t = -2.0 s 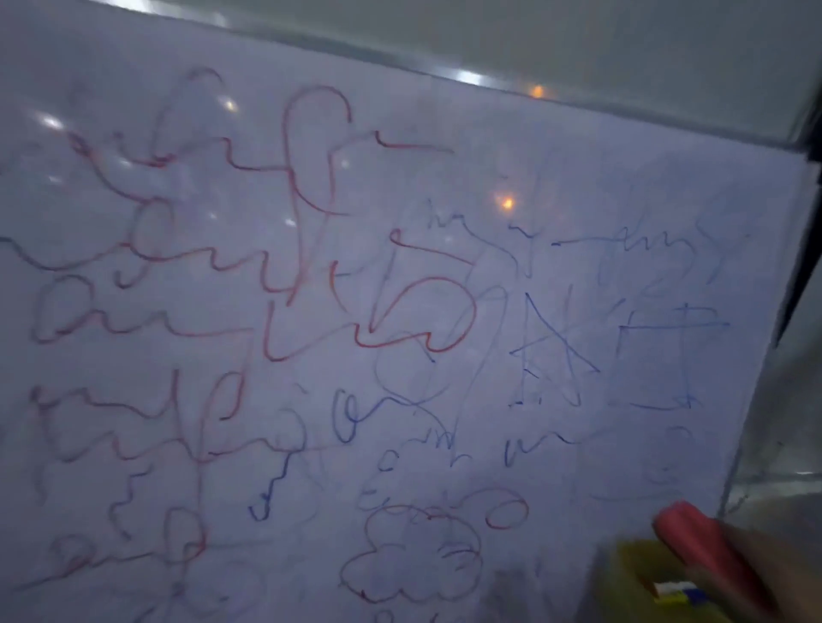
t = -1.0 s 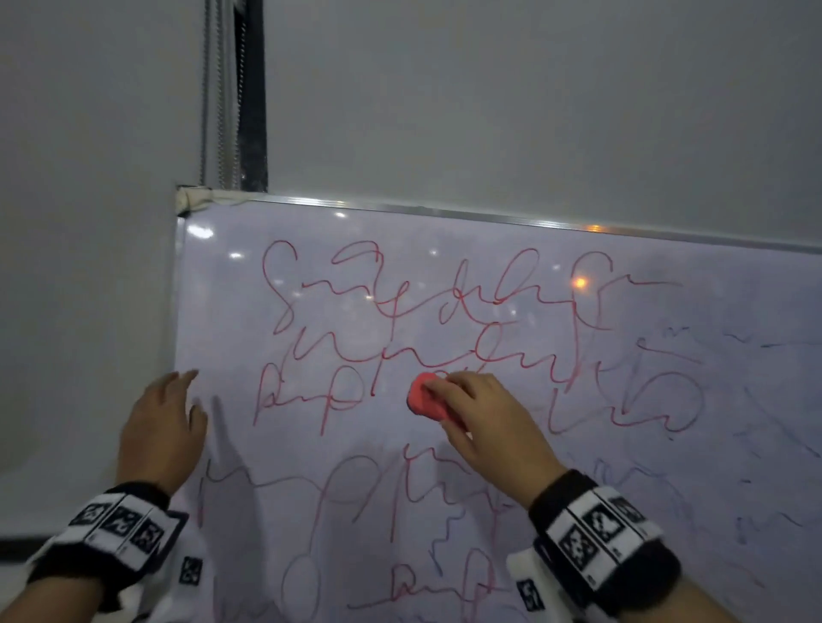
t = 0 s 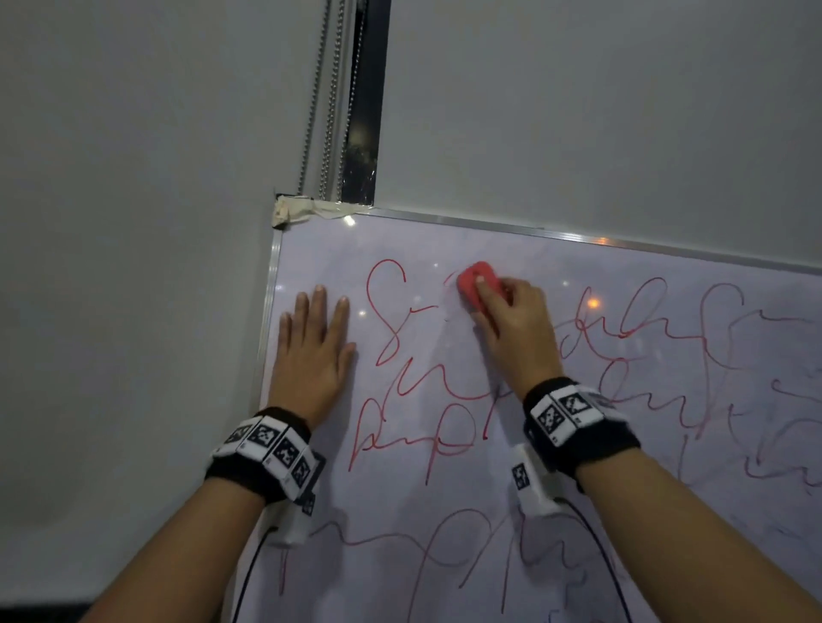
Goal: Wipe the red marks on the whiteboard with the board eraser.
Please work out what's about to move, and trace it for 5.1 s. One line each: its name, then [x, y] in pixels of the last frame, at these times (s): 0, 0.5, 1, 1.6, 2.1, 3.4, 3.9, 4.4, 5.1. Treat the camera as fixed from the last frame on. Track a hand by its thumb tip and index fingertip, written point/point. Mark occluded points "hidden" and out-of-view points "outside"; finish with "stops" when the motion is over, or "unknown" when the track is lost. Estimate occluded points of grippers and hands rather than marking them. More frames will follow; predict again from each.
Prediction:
red board eraser: [483, 289] [418, 316] [419, 251] [401, 278] [396, 344] [428, 404] [364, 477] [455, 383] [489, 410]
left hand: [353, 341]/[340, 297] [344, 339]/[327, 293] [341, 344]/[328, 296] [337, 344]/[327, 298] [331, 344]/[323, 299] stops
right hand: [474, 319]/[480, 280] [438, 338]/[426, 313] [415, 266]/[422, 246] [417, 299]/[405, 276] [410, 375]/[393, 340] [423, 423]/[430, 391] [365, 511]/[355, 468] [442, 404]/[455, 367] [478, 427]/[494, 394]

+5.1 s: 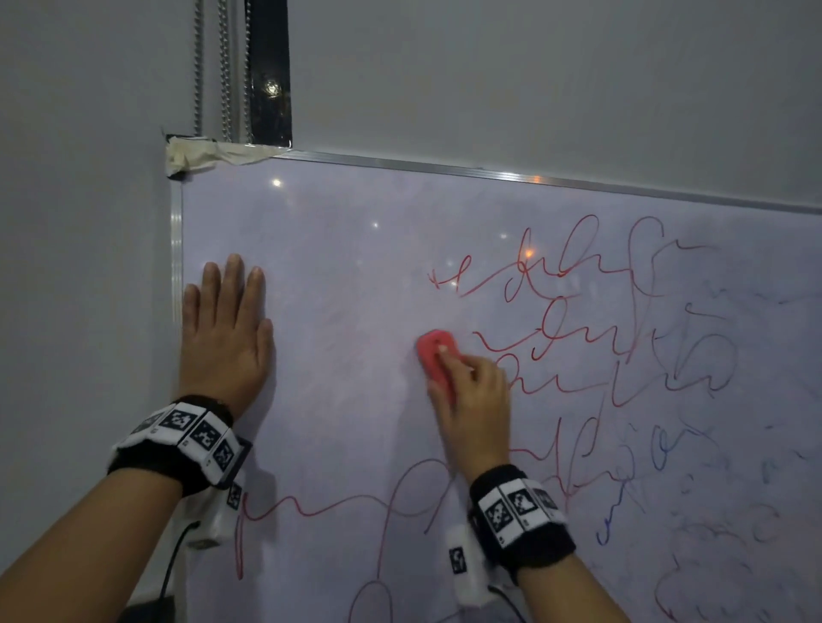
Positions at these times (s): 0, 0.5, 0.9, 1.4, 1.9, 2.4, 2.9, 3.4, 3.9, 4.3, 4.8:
red board eraser: [441, 361] [500, 344] [484, 268] [450, 283] [514, 289] [534, 250] [609, 224] [545, 296] [539, 356] [503, 387] [614, 332]
left hand: [265, 317]/[247, 267] [328, 316]/[318, 264] [331, 318]/[318, 275] [385, 320]/[370, 275] [427, 308]/[419, 263] [427, 308]/[420, 264] [443, 302]/[431, 261] [467, 289]/[465, 250] [462, 297]/[462, 260] [456, 299]/[463, 261] [448, 302]/[459, 262]
right hand: [430, 379]/[444, 345] [477, 351]/[498, 325] [469, 274]/[488, 253] [445, 305]/[448, 274] [520, 312]/[511, 287] [528, 277]/[533, 245] [599, 233]/[614, 209] [546, 319]/[540, 290] [542, 383]/[545, 343] [512, 415]/[506, 376] [602, 347]/[616, 317]

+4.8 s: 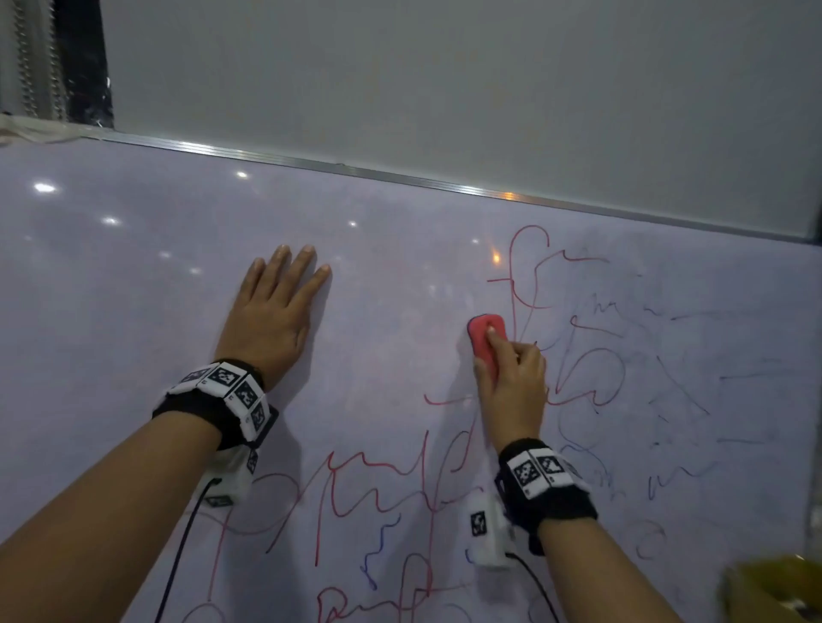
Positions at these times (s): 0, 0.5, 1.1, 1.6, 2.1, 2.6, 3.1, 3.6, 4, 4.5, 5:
red board eraser: [489, 344] [472, 382] [539, 320] [561, 245] [544, 252] [512, 345] [519, 288] [582, 334] [585, 376] [514, 406] [566, 387]
left hand: [303, 307]/[321, 264] [372, 324]/[369, 282] [371, 324]/[366, 281] [404, 310]/[398, 268] [403, 310]/[397, 266] [404, 311]/[397, 267] [403, 311]/[397, 267] [403, 312]/[396, 268] [405, 312]/[395, 269] [402, 314]/[396, 271] [502, 317]/[490, 276]
right hand: [476, 359]/[492, 329] [456, 406]/[470, 367] [529, 337]/[541, 304] [550, 254]/[566, 231] [530, 265]/[545, 238] [503, 370]/[508, 336] [513, 307]/[519, 271] [573, 349]/[585, 322] [563, 384]/[583, 363] [500, 423]/[509, 393] [554, 409]/[572, 375]

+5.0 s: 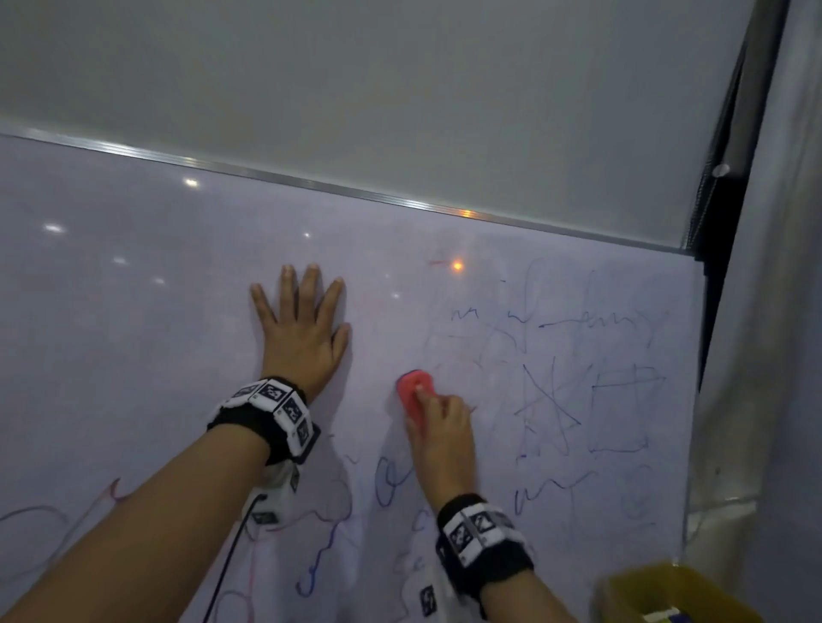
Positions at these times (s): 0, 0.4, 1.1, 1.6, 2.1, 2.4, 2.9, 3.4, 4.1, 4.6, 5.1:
red board eraser: [417, 398] [526, 336] [501, 276] [471, 272] [495, 310] [521, 305] [478, 375] [471, 382] [521, 383] [504, 395] [504, 301]
left hand: [344, 324]/[334, 279] [350, 320]/[332, 276] [350, 321]/[334, 278] [350, 321]/[333, 277] [349, 321]/[332, 277] [392, 330]/[386, 288] stops
right hand: [405, 422]/[423, 386] [515, 343]/[531, 324] [485, 281]/[508, 267] [458, 282]/[476, 259] [479, 319]/[495, 299] [513, 315]/[522, 294] [485, 410]/[483, 369] [479, 416]/[474, 379] [512, 399]/[524, 373] [494, 411]/[503, 387] [495, 329]/[505, 284]

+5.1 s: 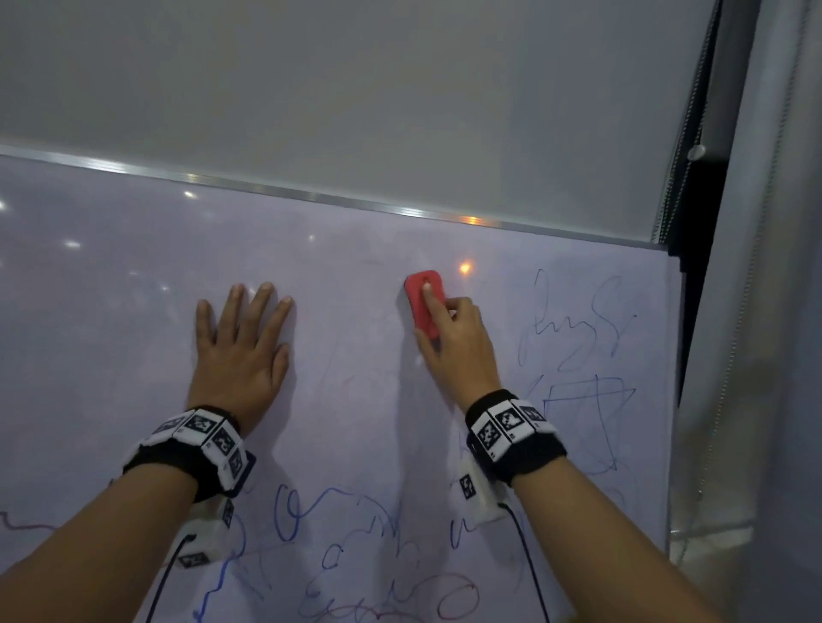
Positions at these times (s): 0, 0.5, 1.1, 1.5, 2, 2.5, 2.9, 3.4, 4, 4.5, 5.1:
red board eraser: [426, 303] [450, 267] [496, 298] [503, 340] [498, 363] [504, 399] [481, 409] [486, 439] [542, 413] [508, 381] [523, 423]
left hand: [284, 342]/[279, 293] [285, 338]/[280, 295] [283, 343]/[280, 294] [391, 354]/[398, 311] [437, 364]/[444, 320] [439, 364]/[443, 320] [439, 363]/[443, 320] [438, 364]/[444, 322] [393, 347]/[407, 309] [294, 339]/[286, 286] [378, 374]/[370, 321]
right hand: [416, 335]/[427, 284] [439, 287]/[457, 243] [486, 317]/[501, 278] [494, 355]/[505, 323] [491, 385]/[491, 353] [496, 425]/[501, 389] [470, 442]/[480, 398] [486, 478]/[485, 430] [521, 426]/[536, 405] [496, 396]/[511, 368] [507, 434]/[531, 407]

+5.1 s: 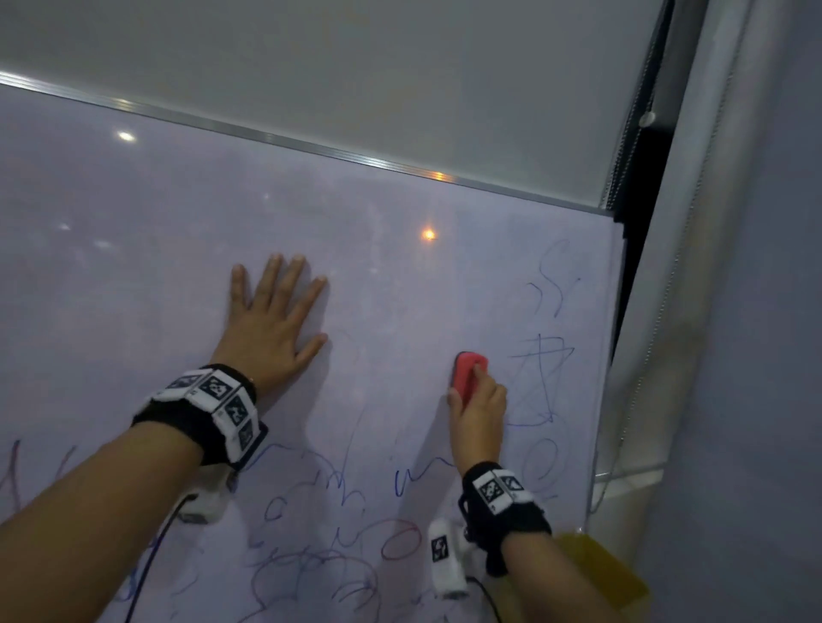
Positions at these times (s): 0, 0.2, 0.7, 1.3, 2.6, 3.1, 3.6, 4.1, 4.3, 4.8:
red board eraser: [469, 379] [471, 380] [490, 324] [565, 293] [543, 261] [523, 290] [592, 295] [570, 351] [540, 348] [538, 364]
left hand: [323, 330]/[316, 275] [400, 365]/[394, 311] [413, 364]/[395, 313] [412, 366]/[396, 316] [443, 297]/[427, 269] [443, 291]/[433, 257] [444, 291]/[434, 256] [437, 298]/[431, 257] stops
right hand: [453, 390]/[478, 364] [461, 407]/[474, 369] [492, 336]/[495, 308] [556, 308]/[574, 278] [533, 267]/[547, 254] [514, 303]/[525, 283] [582, 300]/[596, 288] [558, 360]/[572, 350] [529, 358]/[542, 342] [529, 370]/[543, 357]

